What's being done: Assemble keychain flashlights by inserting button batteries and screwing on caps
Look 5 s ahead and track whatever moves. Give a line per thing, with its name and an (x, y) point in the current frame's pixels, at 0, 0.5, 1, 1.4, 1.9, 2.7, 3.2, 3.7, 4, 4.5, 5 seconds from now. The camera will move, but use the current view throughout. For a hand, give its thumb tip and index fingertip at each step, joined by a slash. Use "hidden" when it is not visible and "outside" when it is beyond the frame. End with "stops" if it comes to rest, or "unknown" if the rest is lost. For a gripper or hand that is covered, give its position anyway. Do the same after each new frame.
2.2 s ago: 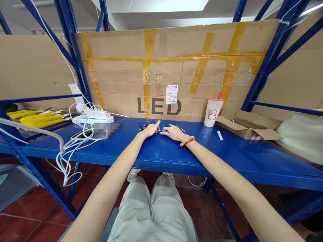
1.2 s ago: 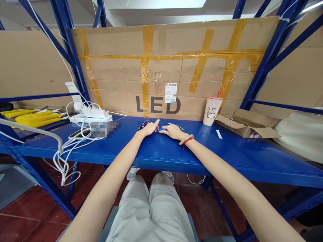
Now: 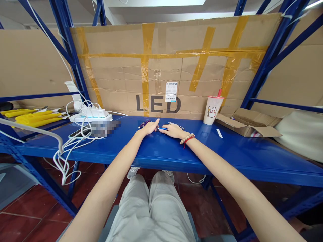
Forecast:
blue keychain flashlight: (164, 129) (163, 130) (163, 130) (162, 129) (163, 128) (165, 127) (170, 123) (171, 122) (171, 123) (171, 124) hidden
purple keychain flashlight: hidden hidden hidden hidden hidden hidden (148, 121) (151, 123) (155, 125) (158, 127) (163, 125)
left hand: (160, 118)/(159, 130) (160, 118)/(159, 131) (160, 118)/(159, 131) (160, 118)/(159, 131) (152, 117)/(152, 121) (148, 120)/(148, 121) (148, 124)/(147, 124) (151, 127)/(151, 125) (151, 127)/(153, 125) (155, 127)/(156, 126) (158, 122)/(158, 124)
right hand: (159, 131)/(160, 131) (159, 131)/(160, 131) (158, 131)/(160, 133) (158, 130)/(161, 133) (162, 125)/(162, 132) (163, 128)/(163, 125) (173, 126)/(170, 125) (170, 126)/(172, 121) (171, 126)/(171, 124) (172, 125)/(172, 123) (161, 126)/(160, 124)

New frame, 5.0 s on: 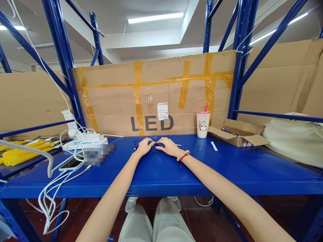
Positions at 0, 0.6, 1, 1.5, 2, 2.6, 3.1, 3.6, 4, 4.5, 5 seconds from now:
left hand: (154, 142)/(154, 143) (155, 141)/(154, 147) (156, 139)/(153, 148) (159, 140)/(155, 150) (159, 139)/(154, 149) (158, 139)/(155, 151) (151, 132)/(156, 143) (149, 133)/(157, 144) (152, 135)/(158, 146) stops
right hand: (156, 146)/(156, 144) (157, 145)/(157, 146) (157, 142)/(159, 147) (154, 145)/(157, 151) (154, 146)/(156, 150) (153, 146)/(154, 152) (155, 145)/(160, 151) (155, 148)/(157, 152) (155, 148)/(157, 151) (155, 148)/(158, 152) (155, 149)/(160, 153)

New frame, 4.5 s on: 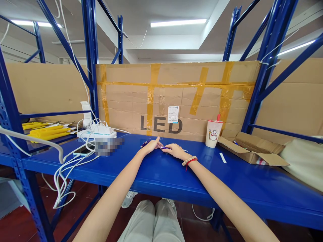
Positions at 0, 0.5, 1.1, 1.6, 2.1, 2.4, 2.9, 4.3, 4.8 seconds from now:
left hand: (160, 136)/(165, 147) (161, 136)/(165, 148) (161, 136)/(165, 148) (162, 136)/(165, 148) (162, 136)/(165, 148) (161, 137)/(165, 148) (162, 137)/(165, 148) (152, 141)/(153, 141) (148, 146)/(149, 143)
right hand: (161, 149)/(164, 153) (161, 149)/(165, 154) (162, 149)/(165, 154) (162, 150)/(166, 155) (161, 149)/(165, 154) (162, 149)/(164, 154) (161, 149)/(164, 154) (165, 150)/(164, 148) (170, 149)/(168, 147)

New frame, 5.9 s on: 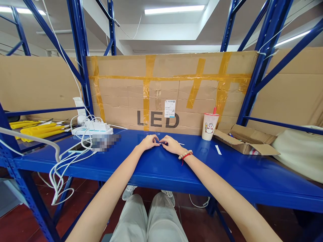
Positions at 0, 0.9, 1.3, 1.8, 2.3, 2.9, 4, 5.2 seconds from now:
left hand: (160, 145)/(159, 141) (157, 141)/(158, 143) (157, 141)/(157, 142) (157, 142)/(157, 142) (158, 143)/(157, 143) (155, 143)/(156, 142) (156, 141)/(156, 141) (158, 138)/(156, 143)
right hand: (163, 144)/(159, 143) (158, 145)/(157, 146) (159, 145)/(156, 145) (160, 145)/(157, 143) (160, 146)/(159, 143) (157, 148)/(158, 147) (156, 148)/(158, 147) (158, 144)/(157, 144)

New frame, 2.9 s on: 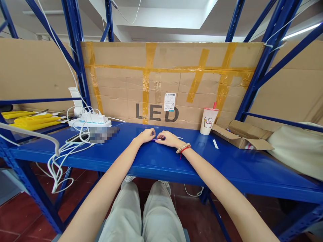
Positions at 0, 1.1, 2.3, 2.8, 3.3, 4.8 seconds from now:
left hand: (154, 136)/(155, 135) (155, 135)/(155, 134) (157, 131)/(155, 136) (157, 129)/(155, 134) (156, 123)/(157, 132) (156, 124)/(158, 135)
right hand: (156, 141)/(157, 140) (154, 141)/(156, 140) (157, 137)/(156, 137) (158, 134)/(159, 135) (155, 137)/(156, 137) (156, 138)/(155, 138)

